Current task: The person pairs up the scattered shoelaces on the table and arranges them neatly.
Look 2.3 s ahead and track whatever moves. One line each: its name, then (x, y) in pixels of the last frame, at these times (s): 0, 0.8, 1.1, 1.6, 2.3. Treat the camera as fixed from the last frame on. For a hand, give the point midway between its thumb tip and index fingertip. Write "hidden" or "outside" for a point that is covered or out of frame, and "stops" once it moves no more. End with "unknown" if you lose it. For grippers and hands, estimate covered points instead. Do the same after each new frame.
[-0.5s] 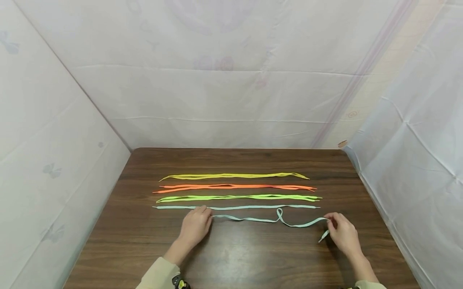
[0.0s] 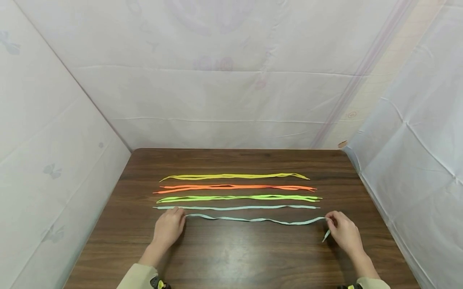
light blue shoelace: (252, 220) (240, 216) (238, 215) (237, 212) (235, 212)
left hand: (178, 218) (153, 217) (148, 217) (147, 214) (146, 214)
right hand: (323, 221) (319, 218) (318, 216) (316, 212) (313, 210)

